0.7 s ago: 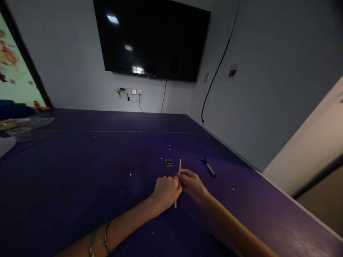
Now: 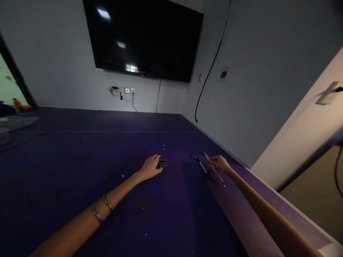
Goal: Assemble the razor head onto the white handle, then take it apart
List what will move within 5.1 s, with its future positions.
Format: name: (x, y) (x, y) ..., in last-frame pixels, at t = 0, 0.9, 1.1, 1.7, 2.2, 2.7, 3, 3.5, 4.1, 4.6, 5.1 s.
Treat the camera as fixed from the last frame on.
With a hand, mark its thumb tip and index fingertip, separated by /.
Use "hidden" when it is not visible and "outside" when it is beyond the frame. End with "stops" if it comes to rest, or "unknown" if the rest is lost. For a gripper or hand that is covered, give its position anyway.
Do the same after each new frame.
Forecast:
long curved white handle: (213, 167) (208, 167) (204, 166) stops
bunch of small dark razor heads: (163, 163) (163, 163) (163, 163) (180, 171) (198, 160) (209, 163) (215, 165) (214, 164) stops
left hand: (162, 167)/(161, 157) (160, 167)/(163, 158) (161, 167)/(163, 159) (179, 177)/(181, 162) (175, 174)/(177, 160) (166, 171)/(168, 161) (166, 172)/(168, 162) (166, 172)/(168, 164) (159, 170)/(161, 162) (135, 166)/(136, 160) (134, 168)/(134, 163)
right hand: (210, 161)/(208, 162) (206, 162)/(205, 164) (207, 159)/(206, 161) (185, 180)/(179, 165) (200, 165)/(195, 155) unknown

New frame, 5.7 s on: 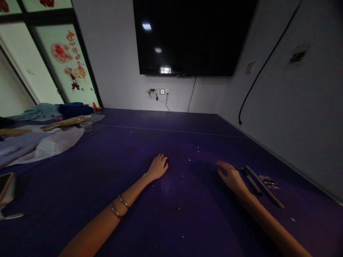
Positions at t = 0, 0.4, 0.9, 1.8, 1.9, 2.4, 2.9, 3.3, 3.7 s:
black and grey razor: (252, 182) (252, 182) (248, 178) (198, 164) (197, 165) (179, 165) (177, 165) (177, 163) (178, 163)
left hand: (167, 164)/(167, 159) (167, 163)/(166, 158) (167, 162)/(167, 157) (199, 161)/(197, 169) (197, 161)/(196, 170) (178, 162)/(176, 166) (179, 163)/(175, 166) (179, 167)/(175, 170) (180, 167)/(176, 170)
right hand: (220, 168)/(216, 163) (252, 179)/(252, 179) (252, 182)/(250, 184) (202, 170)/(199, 171) (199, 171)/(197, 171) (214, 175)/(211, 177) (240, 180)/(238, 185) (263, 186)/(268, 190) (263, 189)/(268, 195)

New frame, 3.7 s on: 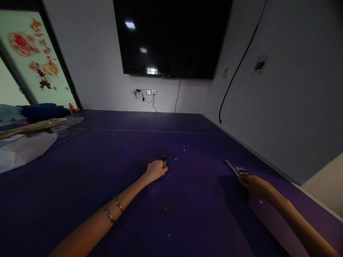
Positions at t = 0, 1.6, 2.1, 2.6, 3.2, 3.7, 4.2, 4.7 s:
long curved white handle: (237, 175) (172, 167) stops
bunch of small dark razor heads: (242, 171) (242, 171) (243, 172) (245, 172) (217, 164) (181, 163) stops
left hand: (167, 167)/(163, 171) (168, 167)/(164, 170) (156, 156)/(154, 162) (156, 157)/(154, 163) stops
right hand: (239, 179)/(243, 184) (171, 170)/(176, 173) (224, 166)/(225, 162) (243, 173)/(240, 167) (214, 167)/(214, 160) (178, 169)/(178, 158) stops

